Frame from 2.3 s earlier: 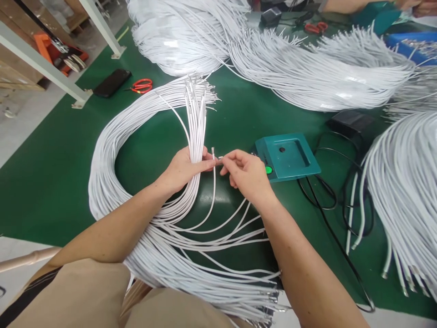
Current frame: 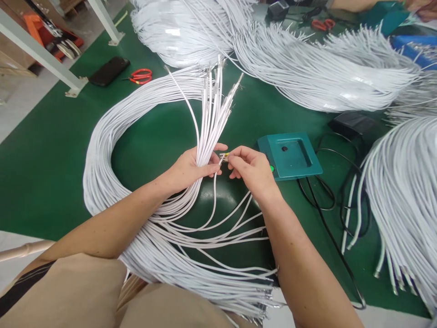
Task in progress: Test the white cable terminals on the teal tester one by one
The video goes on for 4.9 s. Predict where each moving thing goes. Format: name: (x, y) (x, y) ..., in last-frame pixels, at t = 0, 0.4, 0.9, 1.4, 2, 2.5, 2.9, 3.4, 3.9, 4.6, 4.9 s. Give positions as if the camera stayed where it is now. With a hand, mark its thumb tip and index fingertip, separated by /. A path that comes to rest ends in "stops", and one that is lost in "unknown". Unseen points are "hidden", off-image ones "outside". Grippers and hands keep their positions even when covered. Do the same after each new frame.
bundle of white cables: (204, 149) (204, 149) (204, 147) (206, 148) (200, 140) (209, 145) (197, 140) (204, 147) stops
single white cable: (215, 190) (216, 189) (215, 189) (214, 189) (211, 175) hidden hidden hidden hidden hidden hidden
single white cable: hidden hidden hidden hidden hidden (221, 166) (212, 186) (215, 189) (214, 189) (210, 191) (210, 190)
left hand: (221, 168)/(226, 148) (221, 165)/(223, 151) (219, 166)/(219, 153) (218, 166)/(219, 155) (218, 160)/(216, 147) (222, 169)/(219, 163) (218, 157)/(209, 154) (222, 167)/(212, 160) stops
right hand: (230, 156)/(228, 160) (228, 157)/(226, 163) (247, 155)/(240, 160) (256, 148)/(256, 138) (204, 194)/(209, 198) (225, 157)/(228, 172) (215, 166)/(219, 178) (227, 151)/(226, 156) (221, 154)/(223, 159) (225, 158)/(219, 152) (222, 157)/(221, 154)

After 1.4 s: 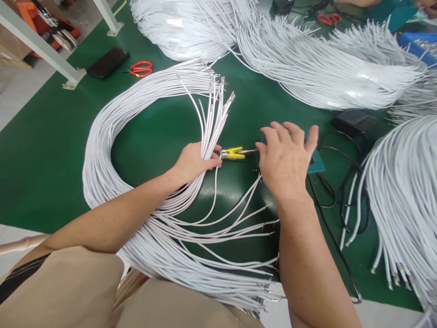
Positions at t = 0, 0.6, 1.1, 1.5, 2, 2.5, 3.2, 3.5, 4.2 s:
bundle of white cables: (208, 144) (202, 136) (212, 141) (200, 136) (206, 143) stops
single white cable: (216, 186) (214, 171) hidden hidden hidden hidden hidden hidden hidden
single white cable: hidden hidden (224, 163) (214, 182) (217, 185) (217, 186) (212, 187) stops
left hand: (220, 162)/(221, 152) (220, 156)/(218, 143) (224, 165)/(221, 160) (220, 153)/(211, 150) (225, 163)/(214, 157) (225, 164)/(215, 156) (225, 162)/(215, 158) (224, 162)/(215, 157) (221, 160)/(214, 155)
right hand: (259, 145)/(259, 135) (205, 190)/(210, 194) (228, 153)/(231, 168) (217, 163)/(222, 174) (230, 147)/(229, 152) (224, 150)/(226, 156) (228, 154)/(222, 148) (225, 153)/(224, 150) (229, 154)/(228, 158)

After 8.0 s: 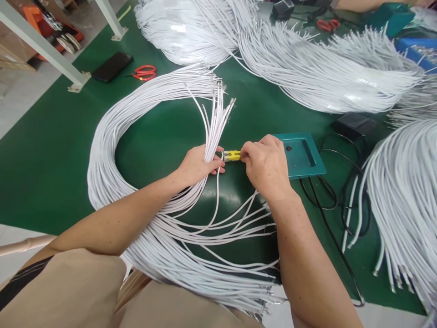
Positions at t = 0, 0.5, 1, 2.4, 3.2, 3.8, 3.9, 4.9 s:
bundle of white cables: (211, 146) (206, 144) (200, 135) (268, 182) (251, 179) (219, 156) (215, 153) (208, 144)
single white cable: hidden hidden hidden (256, 224) (249, 227) (225, 206) (221, 201) (216, 192)
left hand: (225, 164)/(223, 151) (223, 161)/(221, 150) (219, 154)/(217, 147) (269, 209)/(259, 203) (267, 214)/(250, 198) (241, 186)/(244, 164) (237, 179)/(241, 157) (221, 167)/(223, 150)
right hand: (251, 153)/(244, 159) (266, 143)/(270, 128) (208, 218)/(211, 220) (297, 224)/(288, 219) (313, 212)/(295, 203) (247, 173)/(241, 173) (246, 169)/(242, 170) (248, 155)/(243, 155)

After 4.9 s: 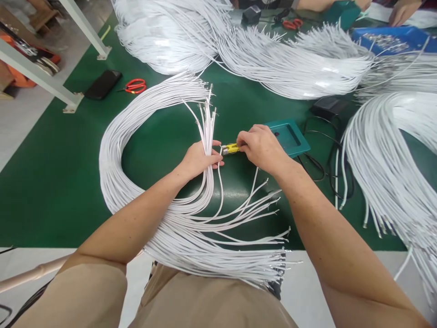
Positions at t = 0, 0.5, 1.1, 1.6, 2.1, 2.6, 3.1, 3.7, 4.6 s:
single white cable: (221, 182) (221, 183) (219, 168) (218, 177) hidden hidden hidden hidden hidden
single white cable: hidden hidden hidden hidden hidden hidden (233, 146) (223, 168) (224, 175)
left hand: (222, 159)/(222, 145) (221, 162)/(221, 149) (224, 160)/(221, 149) (222, 150)/(217, 158) (223, 159)/(220, 147) (227, 155)/(221, 150) (232, 161)/(222, 159) (228, 152)/(215, 152) (229, 154)/(217, 152)
right hand: (244, 146)/(240, 146) (243, 143)/(239, 141) (218, 186)/(214, 185) (214, 208)/(210, 210) (232, 215)/(228, 214) (252, 246)/(244, 243) (234, 123)/(238, 129) (233, 124)/(231, 136) (229, 142)/(224, 138)

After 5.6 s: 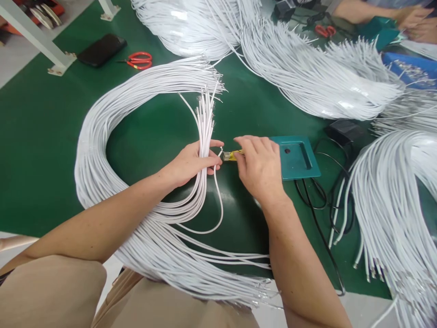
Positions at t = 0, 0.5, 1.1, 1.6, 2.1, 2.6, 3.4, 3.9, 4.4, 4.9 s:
single white cable: (216, 184) (219, 187) (217, 186) (217, 187) (217, 186) (218, 186) (219, 186) (217, 187) (222, 188) (230, 197)
left hand: (222, 161)/(224, 146) (223, 166)/(223, 151) (220, 165)/(220, 156) (222, 166)/(221, 162) (222, 165)/(221, 160) (220, 165)/(222, 152) (224, 166)/(222, 153) (220, 167)/(222, 154) (230, 170)/(229, 147) (223, 154)/(223, 150)
right hand: (240, 154)/(234, 150) (246, 156)/(237, 151) (246, 155)/(238, 154) (227, 150)/(227, 153) (231, 154)/(225, 153) (246, 159)/(240, 155) (248, 152)/(238, 154) (264, 146)/(267, 132) (238, 151)/(229, 157) (229, 169)/(226, 174)

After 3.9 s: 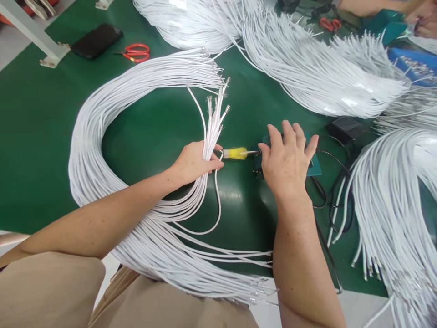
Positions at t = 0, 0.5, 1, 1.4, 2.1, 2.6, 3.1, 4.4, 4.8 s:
single white cable: (216, 185) (221, 186) (230, 196) (285, 219) (278, 219) (286, 220) (279, 223) (278, 224) (284, 223)
single white cable: hidden hidden hidden (225, 157) (216, 180) stops
left hand: (220, 165)/(221, 152) (230, 168)/(229, 145) (223, 152)/(223, 147) (230, 169)/(224, 159) (231, 164)/(223, 157) (231, 160)/(229, 158) (230, 158)/(227, 155) (230, 156)/(228, 158) (233, 158)/(230, 161)
right hand: (265, 144)/(269, 128) (238, 149)/(229, 155) (229, 166)/(225, 172) (243, 144)/(239, 148) (239, 143)/(237, 148) (241, 141)/(237, 154) (228, 150)/(229, 150) (231, 149)/(230, 145) (232, 152)/(231, 147)

